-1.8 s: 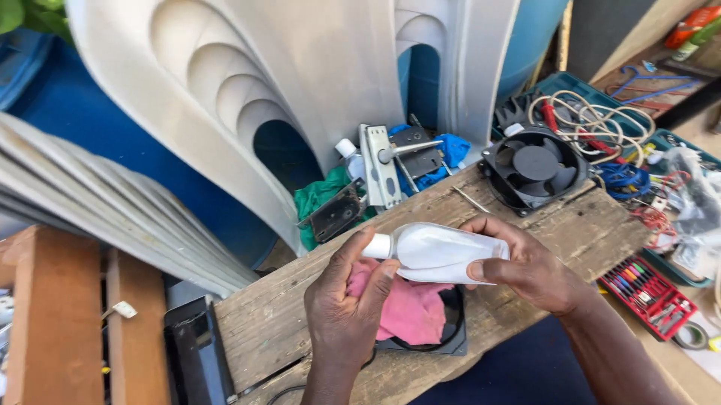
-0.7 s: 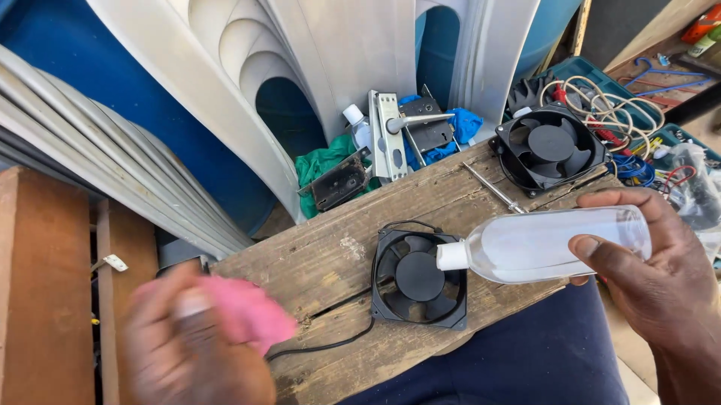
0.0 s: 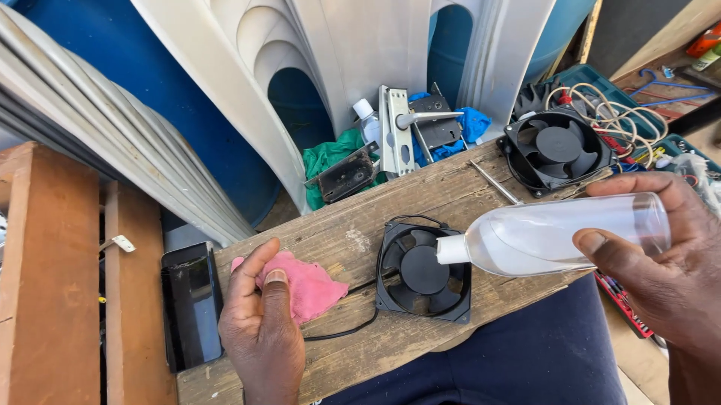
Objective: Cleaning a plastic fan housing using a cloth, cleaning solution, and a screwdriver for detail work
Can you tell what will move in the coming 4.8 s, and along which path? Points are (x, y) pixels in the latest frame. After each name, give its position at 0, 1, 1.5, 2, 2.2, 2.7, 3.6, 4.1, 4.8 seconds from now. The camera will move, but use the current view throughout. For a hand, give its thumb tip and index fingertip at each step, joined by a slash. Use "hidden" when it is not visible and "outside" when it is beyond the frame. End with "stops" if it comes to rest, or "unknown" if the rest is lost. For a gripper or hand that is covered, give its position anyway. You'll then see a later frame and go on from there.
clear plastic bottle with white cap: (557, 235) (527, 224) (525, 248) (561, 246) (560, 246) (550, 227) (474, 226) (452, 137) (417, 147)
pink cloth: (300, 286) (308, 284) (307, 285) (313, 287) (318, 287) (322, 286) (324, 290) (393, 215) (437, 202)
left hand: (276, 275)/(276, 245) (289, 270)/(287, 241) (285, 273)/(284, 244) (297, 274)/(300, 245) (301, 273)/(303, 244) (320, 276)/(318, 244) (418, 239)/(409, 179) (407, 200)/(387, 140) (425, 219)/(402, 138)
right hand: (582, 233)/(599, 193) (552, 221)/(568, 182) (548, 242)/(557, 206) (584, 243)/(601, 207) (583, 241)/(596, 204) (615, 229)/(584, 210) (521, 225)/(483, 210) (471, 152)/(479, 146) (457, 236)/(437, 237)

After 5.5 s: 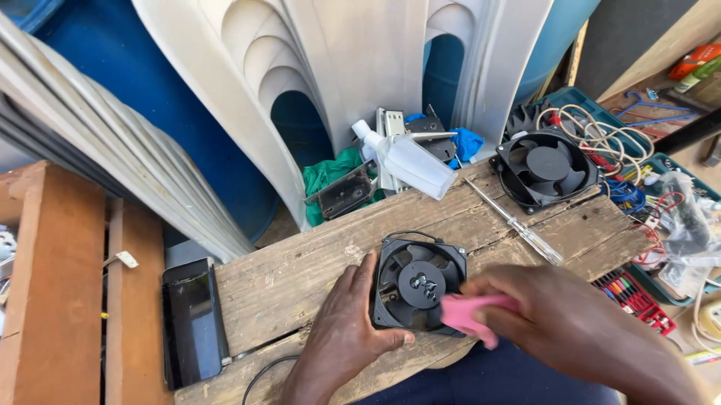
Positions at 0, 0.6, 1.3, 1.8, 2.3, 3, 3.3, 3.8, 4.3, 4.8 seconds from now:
pink cloth: (473, 314) (408, 278) (429, 275) (409, 289) (435, 266) (393, 262) (500, 286) (421, 257) (437, 264) (436, 267)
left hand: (417, 340)/(371, 248) (412, 312)/(391, 263) (411, 309)/(394, 256) (413, 311)/(397, 259) (407, 307)/(394, 263) (409, 303)/(398, 296) (406, 301)/(396, 294) (411, 307)/(398, 294) stops
right hand: (484, 314)/(469, 310) (408, 284)/(403, 263) (428, 272)/(429, 271) (409, 297)/(409, 298) (435, 269)/(437, 260) (397, 264)/(392, 263) (390, 273)/(386, 279) (425, 271)/(421, 260) (446, 270)/(450, 279) (438, 277)/(429, 268)

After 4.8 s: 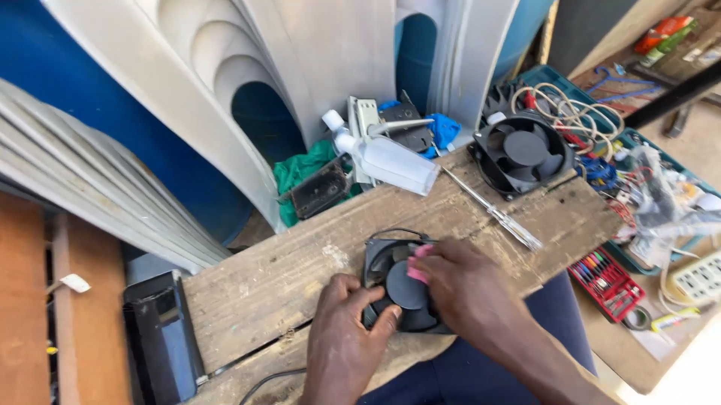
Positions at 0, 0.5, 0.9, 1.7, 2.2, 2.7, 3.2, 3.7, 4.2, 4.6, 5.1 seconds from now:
pink cloth: (419, 264) (418, 296) (381, 279) (425, 304) (392, 270) (394, 274) (403, 291) (379, 291) (418, 261) (426, 261) (414, 260)
left hand: (397, 309)/(381, 291) (388, 309)/(377, 277) (385, 302)/(362, 300) (385, 297)/(361, 285) (379, 285)/(364, 291) (380, 284)/(365, 294) (379, 276)/(361, 298) (361, 269)/(358, 267) (379, 281)/(368, 281) (413, 295)/(378, 261) (401, 294)/(375, 261)
right hand: (421, 274)/(411, 266) (415, 302)/(408, 289) (378, 273)/(374, 271) (378, 281)/(357, 282) (393, 268)/(380, 247) (395, 301)/(389, 299) (409, 309)/(391, 299) (385, 316)/(367, 300) (423, 280)/(414, 260) (423, 269)/(418, 250) (415, 260)/(405, 245)

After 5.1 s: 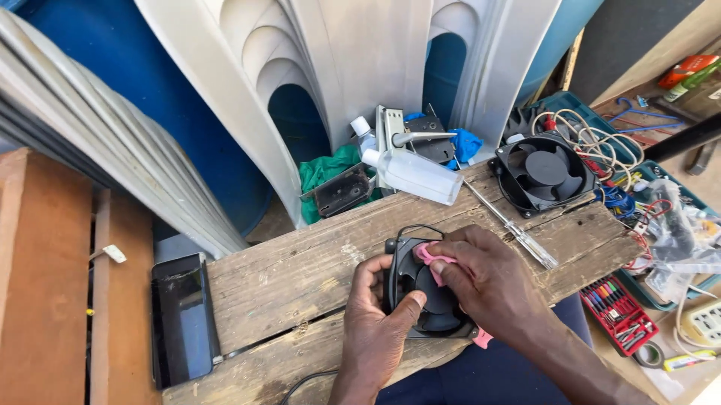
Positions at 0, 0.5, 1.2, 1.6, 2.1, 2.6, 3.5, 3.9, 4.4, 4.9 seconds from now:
pink cloth: (436, 262) (431, 276) (457, 287) (459, 275) (450, 267) (451, 289) (446, 242) (453, 282) (436, 305) (390, 318)
black square fan with cable: (428, 286) (425, 285) (424, 285) (438, 287) (437, 285) (414, 282) (404, 273) stops
left hand: (420, 294)/(396, 260) (426, 300)/(403, 261) (424, 293)/(397, 241) (441, 303)/(411, 238) (434, 299)/(398, 233) (406, 294)/(368, 253) (389, 277)/(354, 249) (390, 281)/(354, 250) (381, 286)/(348, 256) (378, 286)/(353, 253)
right hand: (437, 261)/(427, 247) (419, 291)/(414, 273) (449, 265)/(442, 240) (465, 289)/(441, 284) (459, 278)/(437, 273) (453, 305)/(443, 288) (441, 238)/(438, 251) (446, 271)/(450, 278) (441, 313)/(430, 304) (393, 330)/(384, 314)

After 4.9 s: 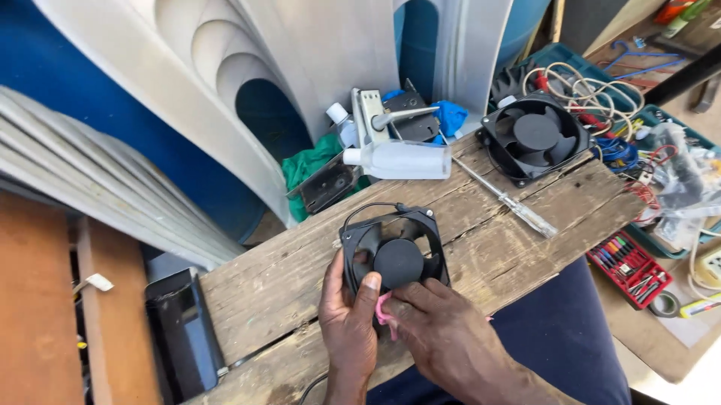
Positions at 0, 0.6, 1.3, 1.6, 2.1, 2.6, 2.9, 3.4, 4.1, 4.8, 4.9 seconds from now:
pink cloth: (386, 311) (421, 329) (408, 341) (417, 348) (417, 341) (404, 330) (409, 318) (390, 318) (408, 327) (411, 307) (411, 319)
black square fan with cable: (395, 262) (402, 262) (404, 270) (412, 274) (399, 286) (394, 269) (391, 277) (374, 265) (388, 279) (380, 284) (372, 285)
left hand: (372, 278)/(344, 247) (362, 285)/(352, 256) (314, 256)/(324, 223) (423, 230)/(376, 215) (379, 261)/(368, 257) (359, 276)/(325, 249) (392, 231)/(343, 266) (345, 254)/(331, 272) (344, 298)/(329, 274) (339, 264)/(329, 248) (333, 272)/(316, 256)
right hand: (391, 323)/(381, 306) (409, 340)/(403, 313) (413, 342)/(424, 328) (423, 330)/(407, 309) (430, 342)/(411, 328) (428, 344)/(418, 356) (399, 381)/(437, 349) (383, 393)/(431, 377) (380, 388)/(392, 394) (394, 333)/(391, 326) (380, 347)/(372, 340)

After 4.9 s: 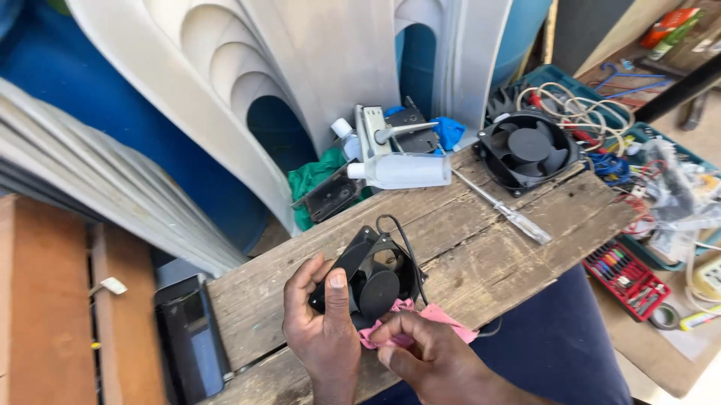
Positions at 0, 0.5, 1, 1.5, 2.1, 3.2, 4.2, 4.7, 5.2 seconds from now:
pink cloth: (411, 322) (403, 292) (398, 288) (392, 307) (361, 335) (377, 320) (412, 302) (411, 321) (408, 326)
black square fan with cable: (373, 287) (374, 288) (376, 266) (367, 275) (353, 276) (356, 286) (362, 284) stops
left hand: (336, 274)/(320, 259) (353, 239)/(348, 259) (370, 237)/(336, 241) (341, 275)/(318, 269) (313, 276)/(299, 279) (305, 277)/(328, 275) (337, 274)/(318, 263) (337, 278)/(321, 263) (336, 282)/(321, 266)
right hand: (381, 349)/(373, 342) (409, 327)/(391, 310) (404, 304)/(400, 295) (389, 325)/(382, 325) (358, 345)/(351, 316) (356, 291)/(345, 274) (408, 252)/(395, 244) (391, 254)/(416, 275) (388, 261)/(408, 277)

